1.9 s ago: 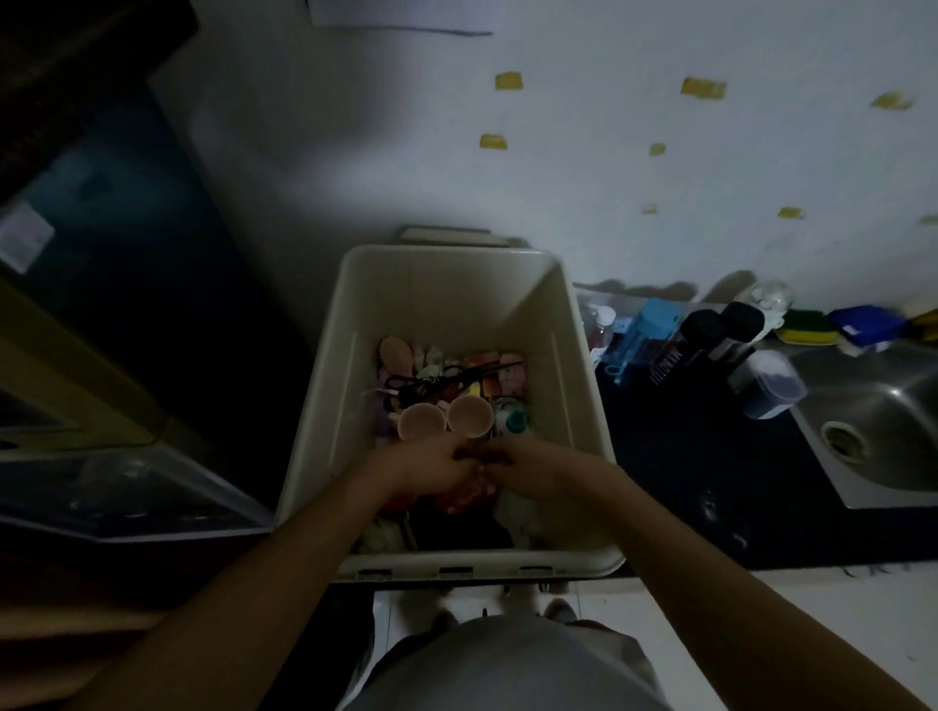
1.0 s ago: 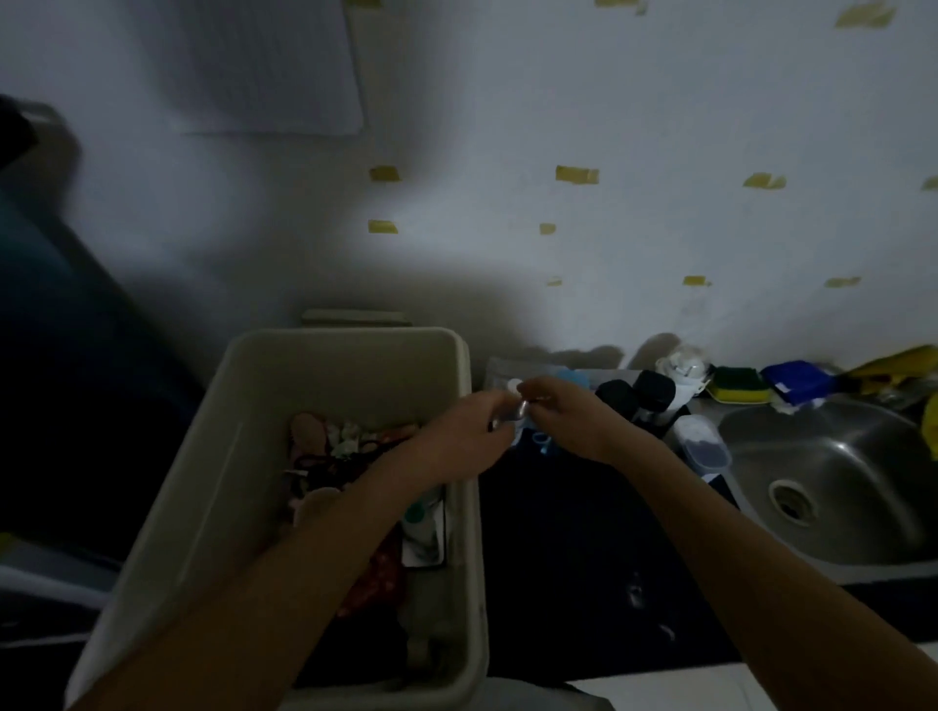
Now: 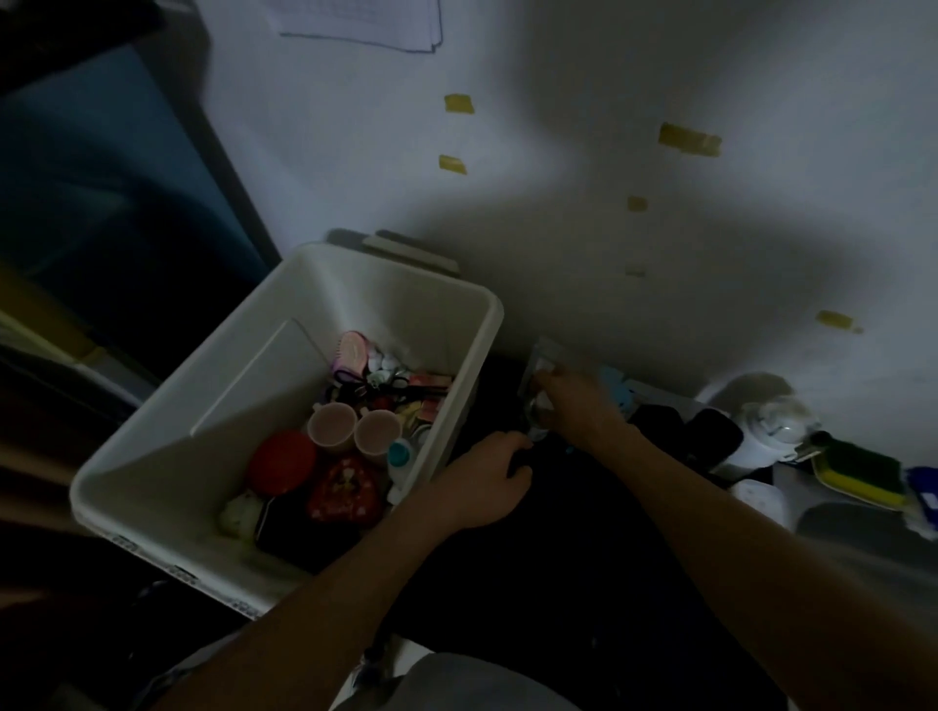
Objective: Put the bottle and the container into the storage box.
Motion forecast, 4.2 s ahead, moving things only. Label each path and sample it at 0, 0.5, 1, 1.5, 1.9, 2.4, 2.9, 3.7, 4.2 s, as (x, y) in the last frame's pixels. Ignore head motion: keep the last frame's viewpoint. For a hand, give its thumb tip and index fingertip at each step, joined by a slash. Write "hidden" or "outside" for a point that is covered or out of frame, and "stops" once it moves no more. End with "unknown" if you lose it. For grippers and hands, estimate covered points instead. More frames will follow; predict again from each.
clear bottle with white cap: (538, 410) (543, 403) (456, 354) (345, 390) (350, 466) (349, 511) (344, 539) (370, 528) (370, 528)
left hand: (533, 465)/(534, 440) (537, 408)/(544, 369) (464, 375)/(457, 339) (339, 399)/(343, 372) (334, 483)/(350, 449) (327, 510)/(357, 487) (327, 518)/(342, 516) (333, 501)/(339, 502) (364, 425)/(390, 413)
right hand: (534, 408)/(537, 388) (532, 391)/(545, 366) (440, 329)/(439, 285) (313, 346)/(322, 320) (304, 452)/(315, 428) (325, 491)/(334, 477) (318, 513)/(331, 498) (343, 487)/(349, 455) (381, 443)/(381, 412)

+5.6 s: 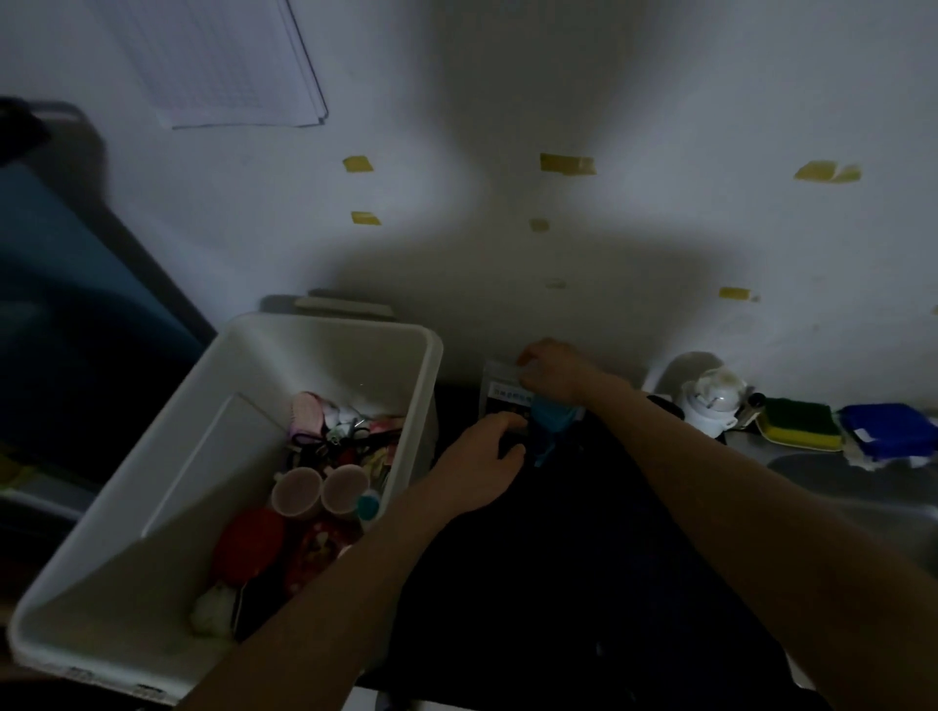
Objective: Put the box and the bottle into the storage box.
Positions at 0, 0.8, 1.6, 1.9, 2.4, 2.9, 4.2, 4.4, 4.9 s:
white tea pouch with dark maroon label: (509, 396) (509, 376) (515, 289) (432, 270) (291, 317) (311, 365) (323, 415) (321, 425) (318, 431)
left hand: (524, 445)/(525, 421) (503, 429)/(506, 408) (470, 355)/(476, 322) (363, 291)/(376, 289) (208, 309)/(277, 331) (259, 375)/(281, 378) (277, 440)/(264, 397) (294, 467)/(286, 413) (296, 481)/(301, 441)
right hand: (519, 379)/(522, 361) (522, 367)/(530, 379) (559, 255)/(534, 246) (482, 236)/(444, 227) (322, 325)/(282, 329) (286, 424)/(270, 422) (323, 451)/(332, 421) (324, 462)/(328, 438) (301, 472)/(314, 458)

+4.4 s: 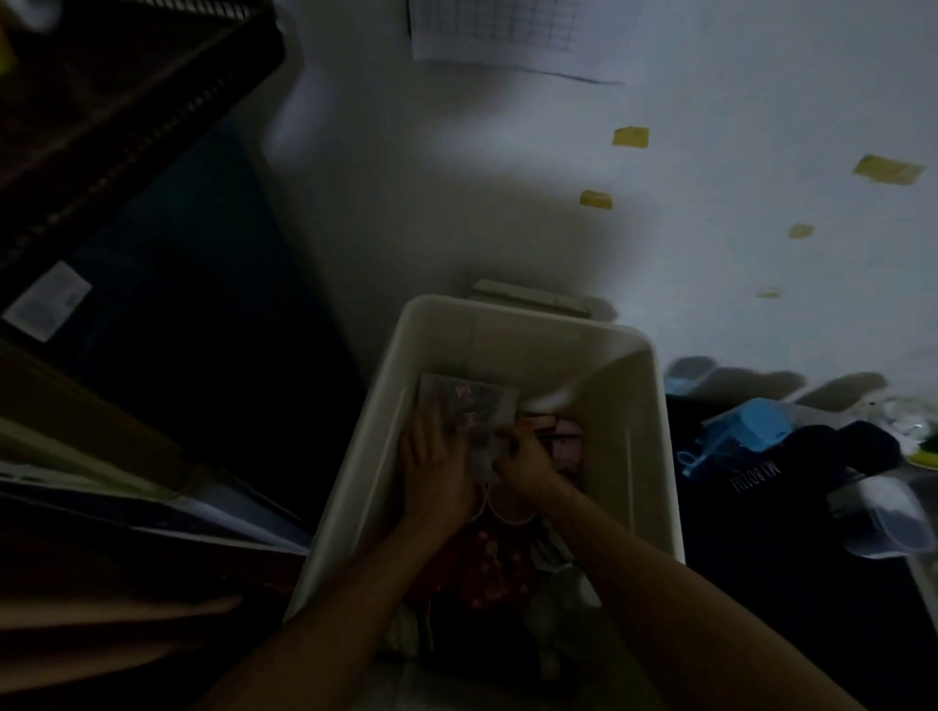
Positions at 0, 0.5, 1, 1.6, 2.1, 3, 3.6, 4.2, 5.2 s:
white tea pouch with dark maroon label: (467, 421) (463, 426) (460, 421) (448, 417) stops
white tea pouch with bright red label: (813, 416) (813, 416) (813, 416) (813, 416) (813, 416) (778, 412) (788, 407) (892, 379) (861, 379)
left hand: (476, 473)/(464, 412) (476, 487)/(469, 441) (512, 439)/(514, 408) (722, 415)/(730, 375) (831, 445)/(825, 408) (797, 441)/(783, 409) (783, 461)/(781, 403) (846, 417)/(812, 357) (801, 322)/(809, 349)
right hand: (506, 468)/(500, 440) (495, 481)/(496, 464) (557, 440)/(544, 414) (790, 398)/(770, 364) (884, 422)/(861, 396) (791, 412)/(792, 419) (807, 405)/(806, 410) outside/(897, 338) (899, 288)/(905, 258)

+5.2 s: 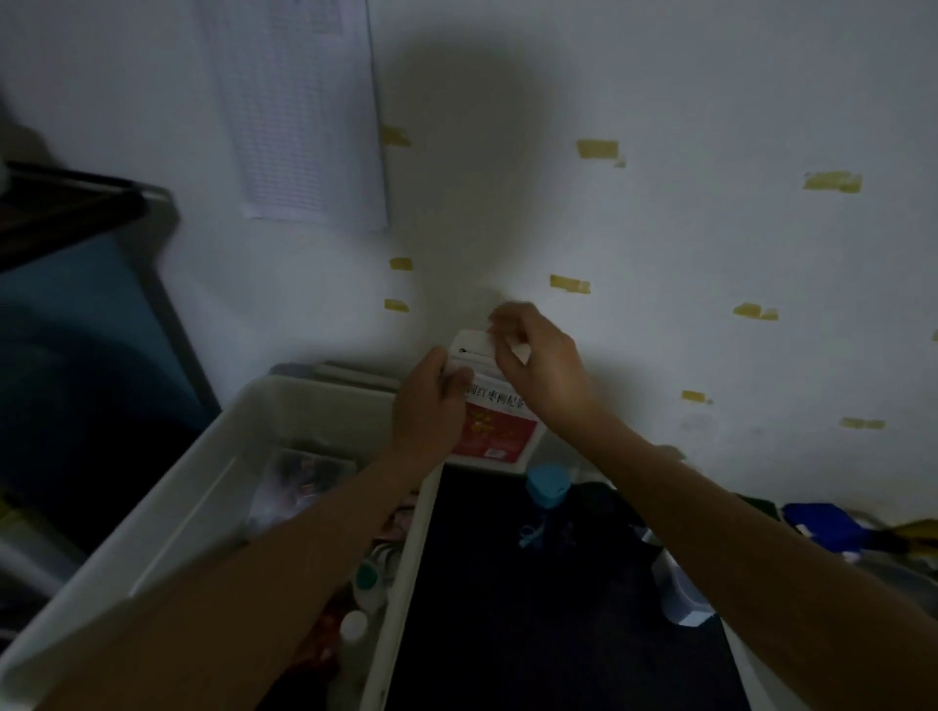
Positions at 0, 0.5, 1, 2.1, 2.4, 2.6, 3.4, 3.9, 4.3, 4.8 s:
white tea pouch with bright red label: (491, 406) (398, 440) (356, 407) (337, 476) (328, 472) (358, 469) (369, 504) (368, 505) (362, 502) (369, 507)
left hand: (463, 370)/(454, 385) (360, 394)/(360, 398) (368, 487)/(354, 419) (304, 441)/(307, 456) (312, 439)/(342, 471) (341, 460)/(355, 476) (333, 492)/(344, 495) (346, 533)/(337, 479) (331, 514)/(338, 469) (371, 476)/(379, 436)
right hand: (497, 342)/(494, 323) (401, 404)/(420, 400) (362, 405)/(375, 407) (346, 451)/(350, 461) (339, 484)/(339, 479) (348, 505)/(351, 492) (360, 525)/(362, 514) (331, 546)/(356, 514) (331, 544)/(344, 518) (373, 474)/(373, 445)

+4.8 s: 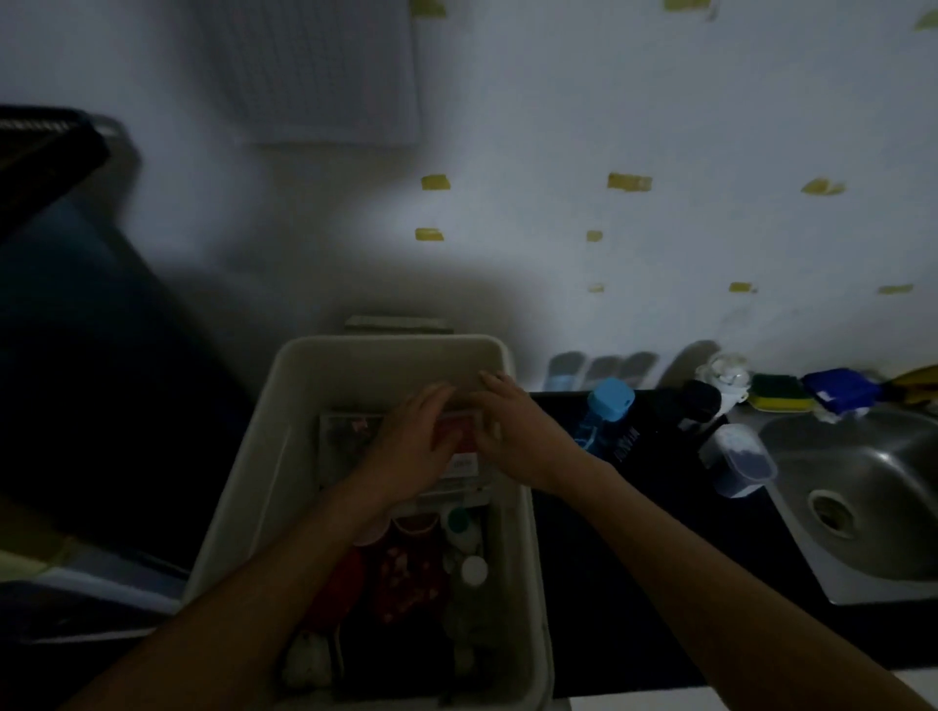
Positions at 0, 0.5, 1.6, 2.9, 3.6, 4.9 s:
blue water bottle: (602, 415) (602, 415) (591, 421) (454, 379) (359, 561) (372, 659)
left hand: (459, 428)/(453, 385) (581, 437)/(574, 395) (593, 451)/(586, 423) (413, 376)/(426, 379) (328, 521)/(327, 529) (350, 601)/(352, 597)
right hand: (467, 427)/(454, 397) (592, 431)/(580, 397) (601, 424)/(579, 400) (492, 347)/(485, 309) (368, 590)/(356, 543) (361, 622)/(354, 596)

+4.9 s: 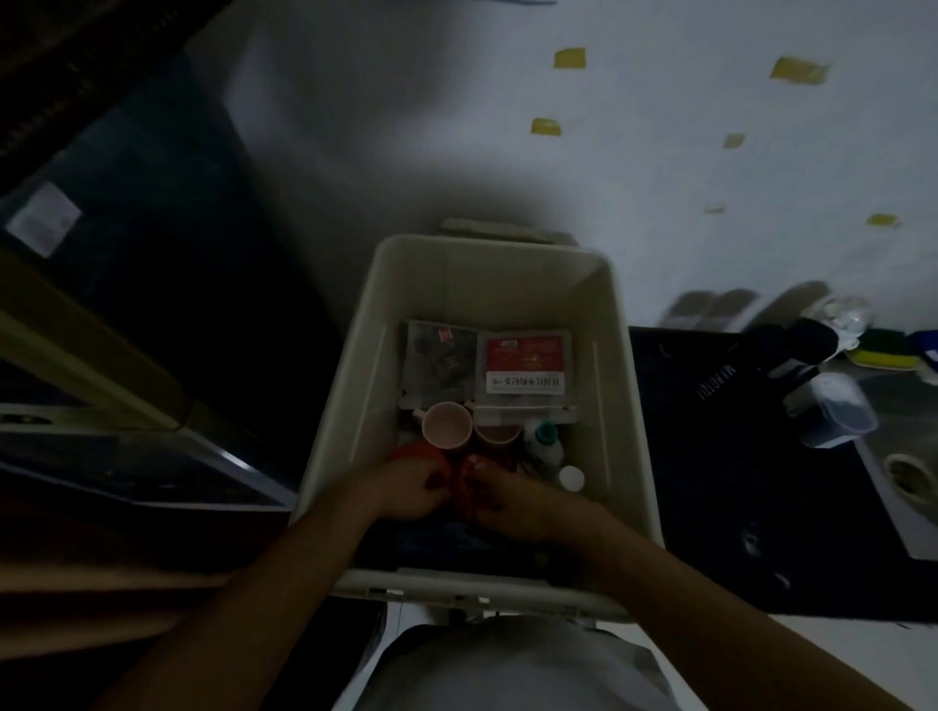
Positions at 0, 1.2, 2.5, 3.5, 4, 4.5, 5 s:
dark bottle with black cap and white lettering: (737, 368) (737, 368) (732, 369) (719, 272) (565, 326) (471, 419) (460, 462)
left hand: (449, 492)/(447, 489) (718, 350)/(713, 324) (752, 394)/(741, 374) (731, 297)/(733, 219) (573, 357)/(567, 312) (459, 457)/(458, 407) (449, 486)/(451, 423)
right hand: (465, 509)/(454, 487) (738, 368)/(734, 324) (777, 381)/(767, 345) (823, 299)/(876, 243) (635, 348)/(648, 287) (516, 455)/(499, 386) (479, 502)/(475, 422)

